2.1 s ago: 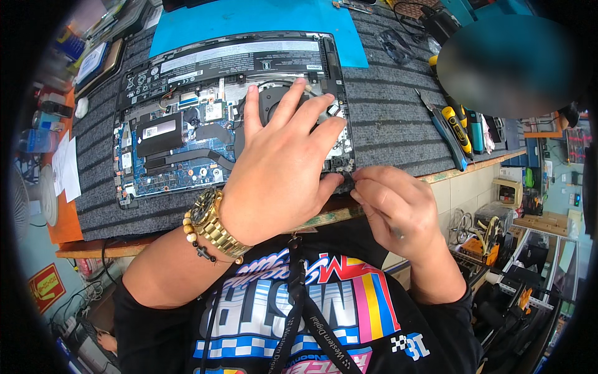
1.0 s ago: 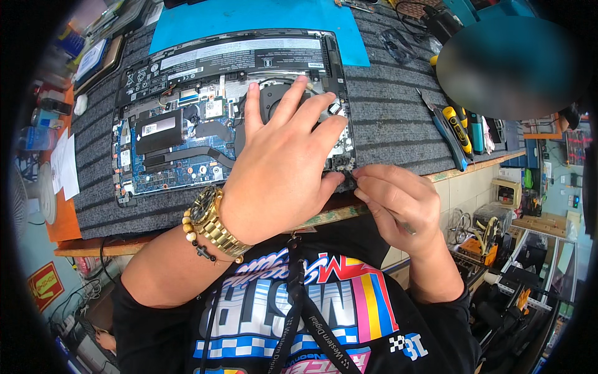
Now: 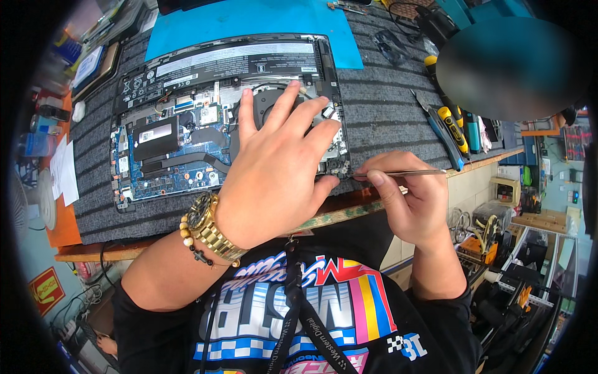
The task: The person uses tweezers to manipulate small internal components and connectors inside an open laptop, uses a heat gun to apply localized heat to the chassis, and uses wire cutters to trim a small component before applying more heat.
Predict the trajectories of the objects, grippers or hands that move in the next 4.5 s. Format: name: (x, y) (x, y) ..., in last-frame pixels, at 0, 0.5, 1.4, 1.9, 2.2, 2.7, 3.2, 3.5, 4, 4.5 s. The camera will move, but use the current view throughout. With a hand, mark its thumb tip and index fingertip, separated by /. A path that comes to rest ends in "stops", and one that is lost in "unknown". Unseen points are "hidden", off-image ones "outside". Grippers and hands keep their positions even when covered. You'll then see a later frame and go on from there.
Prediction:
metal tweezers: (400, 174) (420, 186) (412, 180) (394, 180) (387, 182) (404, 180) (395, 180) (396, 175) (398, 171) (392, 171)
left hand: (323, 177)/(334, 126) (333, 189)/(335, 154) (326, 182)/(332, 143) unknown
right hand: (368, 174)/(370, 171) (394, 187)/(393, 177) (383, 179)/(386, 163) (366, 179)/(369, 169) (362, 179)/(366, 171) (373, 174)/(375, 163) (368, 176)/(370, 167) stops

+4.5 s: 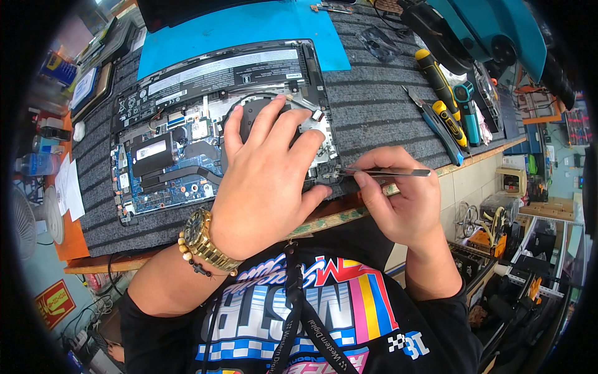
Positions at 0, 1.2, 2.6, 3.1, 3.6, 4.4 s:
metal tweezers: (385, 172) (378, 178) (378, 161) stops
right hand: (359, 176)/(360, 165) (352, 179)/(356, 171) (348, 169)/(351, 167) stops

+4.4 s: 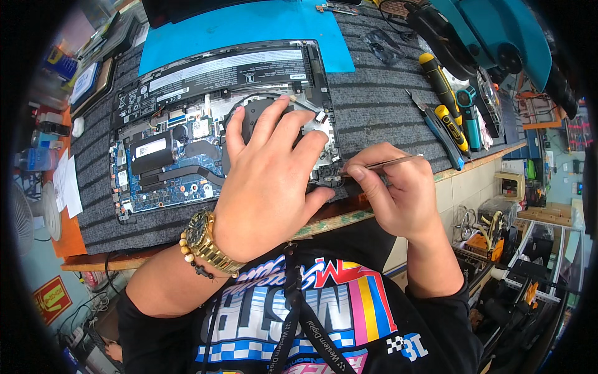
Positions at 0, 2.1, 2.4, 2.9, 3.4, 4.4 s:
metal tweezers: (381, 165) (387, 162) (384, 165) (388, 160) (388, 156) (362, 159)
right hand: (353, 172)/(355, 170) (355, 169)/(357, 170) (355, 169)/(358, 169) (358, 165)/(363, 165) (356, 162)/(364, 163) (342, 165)/(348, 164)

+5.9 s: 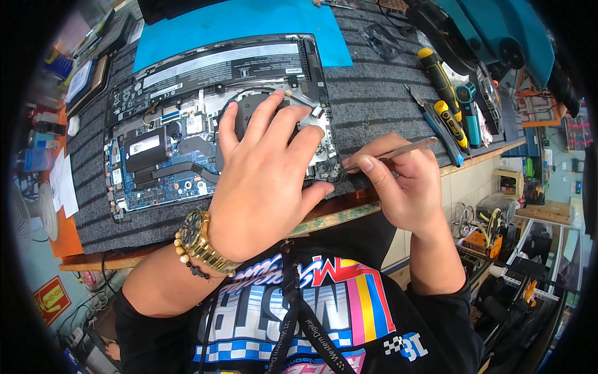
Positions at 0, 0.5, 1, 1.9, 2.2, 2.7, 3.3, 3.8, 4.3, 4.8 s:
open laptop with exposed internals: (218, 125) (218, 125) (218, 125) (218, 125) (218, 125) (218, 125) (218, 125) (217, 105) (211, 102) (195, 102)
metal tweezers: (391, 155) (393, 165) (397, 174) (398, 188) (443, 199) (442, 138) (442, 147) stops
teal and black heat gun: (469, 112) (469, 112) (469, 112) (469, 112) (469, 112) (469, 112) (464, 96) (467, 173) (367, 150) (437, 203)
right hand: (357, 160)/(362, 164) (354, 167)/(353, 170) (358, 168)/(356, 169) (358, 175)/(358, 174) (414, 180)/(419, 192) (426, 141)/(436, 145) (459, 110)/(471, 100) (463, 174)/(449, 153) (348, 156)/(340, 139) (455, 210)/(410, 181)

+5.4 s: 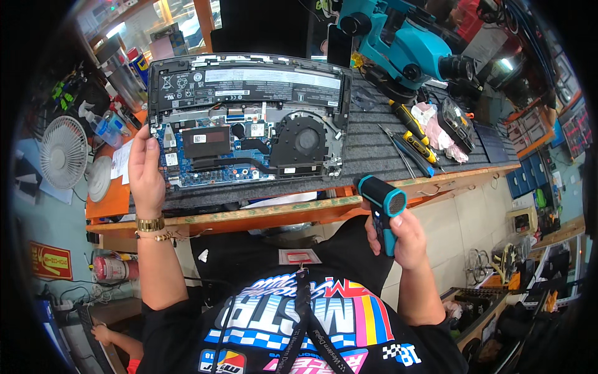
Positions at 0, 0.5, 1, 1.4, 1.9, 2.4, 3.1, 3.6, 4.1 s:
teal and black heat gun: (383, 206) (386, 204) (379, 208) (376, 212) (367, 210) (369, 207) (358, 201) (367, 200) (362, 207)
left hand: (150, 140)/(156, 122) (149, 141)/(154, 122) (145, 138)/(153, 121) (137, 139)/(145, 119) stops
right hand: (395, 215)/(366, 202) (397, 214)/(367, 200) (392, 220)/(361, 205) (386, 228)/(359, 205) (378, 223)/(351, 204) (377, 219)/(352, 202) (370, 209)/(342, 195) (376, 212)/(349, 196) (375, 215)/(347, 198)

